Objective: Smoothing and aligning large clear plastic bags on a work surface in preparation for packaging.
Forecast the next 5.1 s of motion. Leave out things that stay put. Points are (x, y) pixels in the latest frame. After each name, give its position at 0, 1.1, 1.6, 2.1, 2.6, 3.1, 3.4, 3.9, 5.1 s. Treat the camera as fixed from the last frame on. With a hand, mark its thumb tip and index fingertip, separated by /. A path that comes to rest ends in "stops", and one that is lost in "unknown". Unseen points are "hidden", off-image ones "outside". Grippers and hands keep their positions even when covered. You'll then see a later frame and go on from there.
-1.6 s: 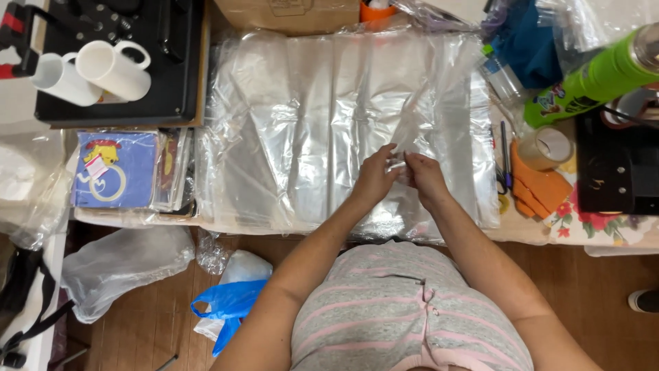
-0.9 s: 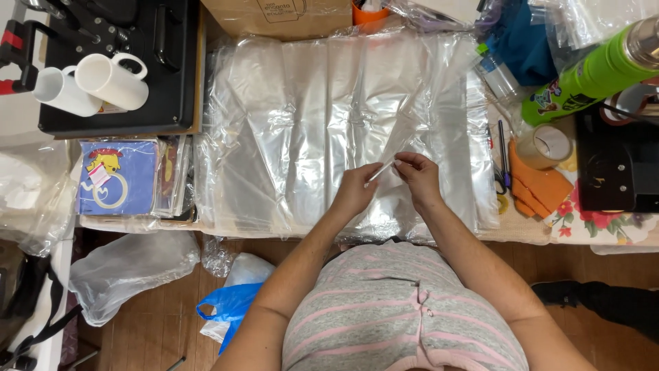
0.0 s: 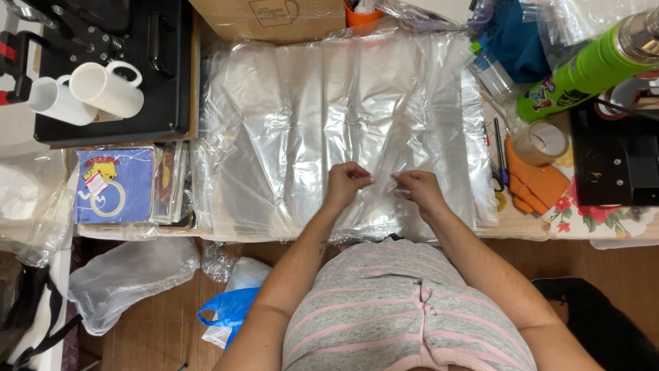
large clear plastic bag: (404, 132) (380, 134) (392, 130) (386, 132) (388, 130) (345, 134) (323, 136) stops
left hand: (376, 183)/(371, 174) (363, 195)/(358, 177) (384, 176)/(375, 158) (367, 179)/(366, 166) (381, 181)/(373, 173) (269, 176)/(266, 171) (222, 202)/(219, 200) (338, 174)/(330, 166) (259, 174)/(254, 165)
right hand: (392, 173)/(393, 178) (387, 165)/(389, 169) (376, 162)/(380, 161) (388, 174)/(384, 168) (380, 170)/(383, 171) (408, 177)/(412, 180) (413, 179)/(415, 182) (378, 186)/(386, 183) (386, 191)/(398, 164)

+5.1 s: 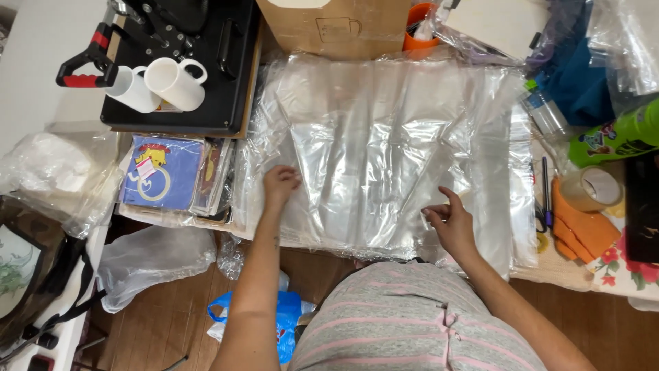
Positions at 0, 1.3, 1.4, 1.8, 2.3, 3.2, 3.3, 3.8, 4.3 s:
large clear plastic bag: (371, 153) (357, 155) (357, 154) (354, 155) (367, 155) (351, 155) (350, 155) (355, 156) (369, 156)
left hand: (299, 179)/(294, 170) (267, 216)/(262, 214) (268, 213)/(263, 212) (264, 215)/(239, 203) (361, 199)/(363, 181) (269, 223)/(267, 224) (267, 223)/(261, 225) (298, 203)/(300, 193) (268, 223)/(246, 216)
right hand: (427, 213)/(441, 189) (412, 193)/(422, 177) (409, 195)/(419, 177) (400, 193)/(410, 175) (373, 174)/(387, 162) (391, 176)/(389, 178) (389, 178)/(388, 180) (356, 202)/(359, 182) (415, 265)/(401, 229)

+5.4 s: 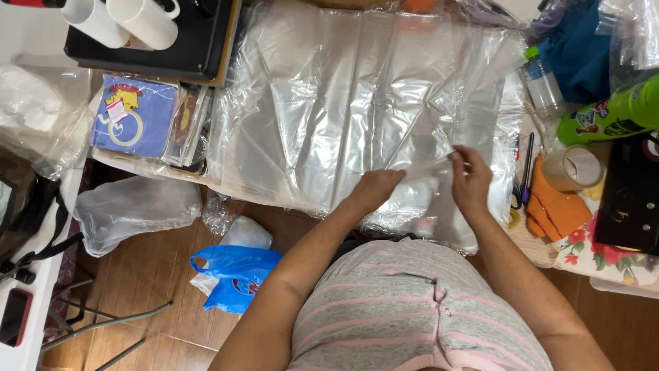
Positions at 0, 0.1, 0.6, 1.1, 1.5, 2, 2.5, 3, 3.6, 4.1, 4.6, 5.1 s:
large clear plastic bag: (376, 122) (377, 123) (360, 119) (355, 117) (361, 122) (363, 121) (357, 119) (354, 118) (364, 121) (362, 122) (357, 118) (354, 118)
left hand: (392, 185)/(404, 176) (401, 172)/(413, 165) (272, 164)/(271, 157) (252, 180)/(232, 171) (376, 194)/(383, 168) (378, 204)/(381, 161) (289, 158)/(290, 149) (249, 184)/(235, 184) (372, 178)/(378, 173) (362, 163)/(366, 160) (303, 146)/(306, 143) (240, 193)/(242, 196)
right hand: (453, 153)/(453, 146) (475, 149)/(478, 141) (411, 222)/(404, 185) (415, 200)/(414, 198) (394, 172)/(400, 170) (386, 149)/(389, 149) (403, 203)/(396, 166) (394, 199)/(389, 186) (385, 172)/(387, 173) (384, 160)/(385, 157) (401, 157)/(396, 140) (400, 216)/(397, 181)

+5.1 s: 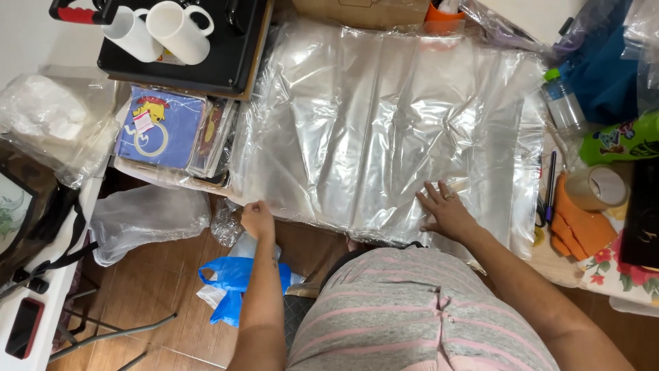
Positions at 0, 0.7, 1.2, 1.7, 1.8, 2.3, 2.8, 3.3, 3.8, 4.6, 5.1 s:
large clear plastic bag: (376, 132) (391, 137) (392, 135) (385, 133) (382, 133) (383, 128) (386, 132) (393, 136) (397, 137) (384, 137) (382, 138)
left hand: (260, 203)/(261, 206) (395, 205)/(420, 184) (399, 225)/(413, 188) (337, 188)/(336, 178) (318, 187)/(316, 180) (271, 203)/(266, 203) (379, 227)/(387, 201) (419, 212)/(421, 207) (416, 204)/(416, 199) (282, 206)/(282, 208) (413, 230)/(415, 212)
right hand: (421, 230)/(417, 195) (422, 181)/(425, 180) (403, 163)/(407, 161) (451, 144)/(467, 126) (431, 169)/(438, 148) (402, 228)/(395, 194) (445, 222)/(437, 219) (429, 213)/(435, 207) (451, 189)/(447, 157) (435, 233)/(433, 202) (437, 210)/(434, 209)

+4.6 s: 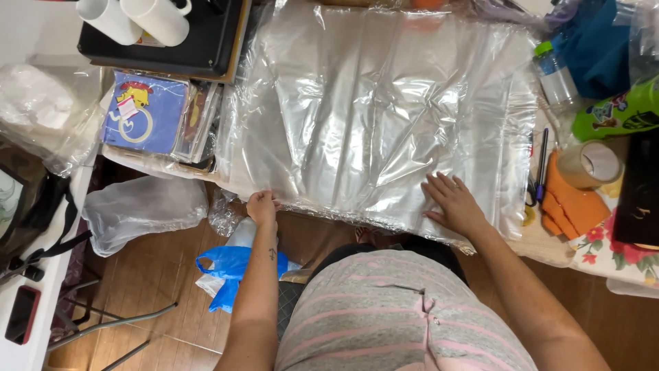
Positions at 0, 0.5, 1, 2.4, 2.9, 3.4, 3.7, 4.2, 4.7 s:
left hand: (270, 192)/(270, 193) (400, 213)/(401, 194) (400, 184)/(403, 181) (399, 227)/(394, 209) (399, 202)/(403, 199) (293, 163)/(291, 162) (259, 187)/(258, 186) (353, 169)/(338, 156) (368, 184)/(353, 154)
right hand: (423, 215)/(420, 184) (425, 193)/(423, 192) (407, 177)/(410, 174) (418, 213)/(415, 209) (415, 191)/(420, 191) (418, 222)/(409, 185) (412, 223)/(408, 185) (418, 209)/(413, 207) (419, 193)/(419, 195)

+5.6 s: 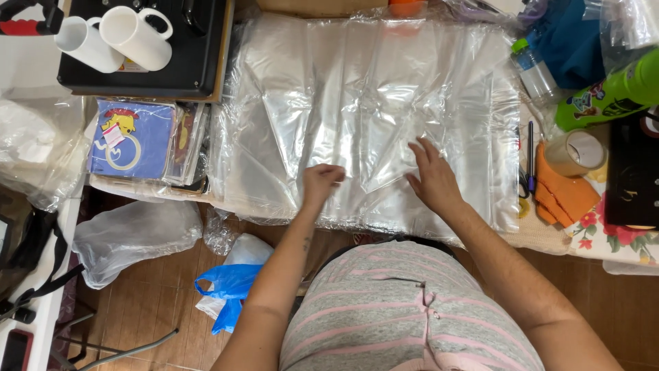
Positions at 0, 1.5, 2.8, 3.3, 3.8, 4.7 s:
left hand: (344, 171)/(341, 168) (327, 170)/(327, 166) (372, 204)/(381, 199) (363, 199)/(359, 192) (256, 180)/(254, 185) (357, 195)/(360, 184)
right hand: (409, 175)/(411, 143) (397, 182)/(392, 165) (392, 197)/(396, 196) (394, 188)/(391, 163) (402, 213)/(396, 193) (372, 191)/(380, 190)

